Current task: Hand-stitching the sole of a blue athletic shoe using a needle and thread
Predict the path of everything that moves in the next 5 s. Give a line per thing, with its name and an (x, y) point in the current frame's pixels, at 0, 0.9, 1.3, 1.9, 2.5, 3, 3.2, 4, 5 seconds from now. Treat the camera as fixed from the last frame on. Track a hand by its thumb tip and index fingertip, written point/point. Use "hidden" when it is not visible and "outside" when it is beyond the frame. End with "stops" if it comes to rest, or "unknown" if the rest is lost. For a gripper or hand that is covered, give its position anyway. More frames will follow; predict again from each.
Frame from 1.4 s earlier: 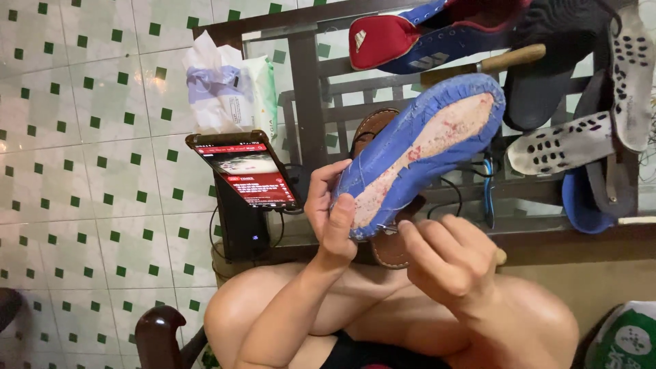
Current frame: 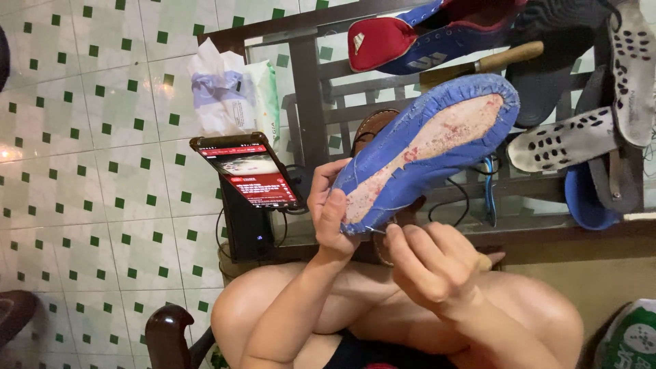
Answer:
stitching awl with wooden handle: (387, 234) (386, 232) (401, 220) (394, 228) (382, 234) (395, 227) (401, 224) (393, 227) (383, 233)
right hand: (396, 233)/(391, 223) (391, 227)/(388, 223) (395, 219)/(398, 214) (398, 226)/(396, 214) (391, 227)/(387, 225) (404, 224)/(396, 221) (405, 223)/(398, 219) (399, 224)/(394, 222) (395, 224)/(390, 224)

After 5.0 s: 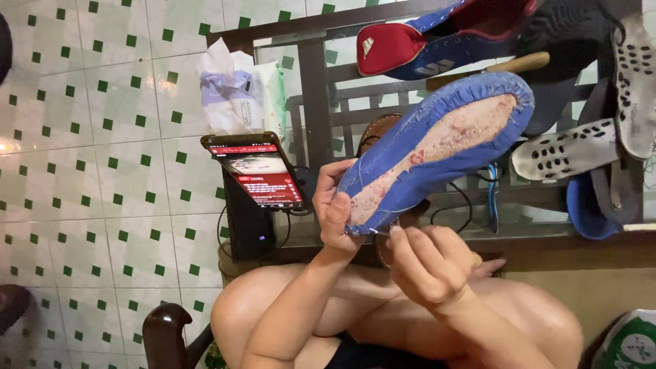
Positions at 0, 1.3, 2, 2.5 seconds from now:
stitching awl with wooden handle: (391, 235) (403, 225) (404, 224) (394, 232)

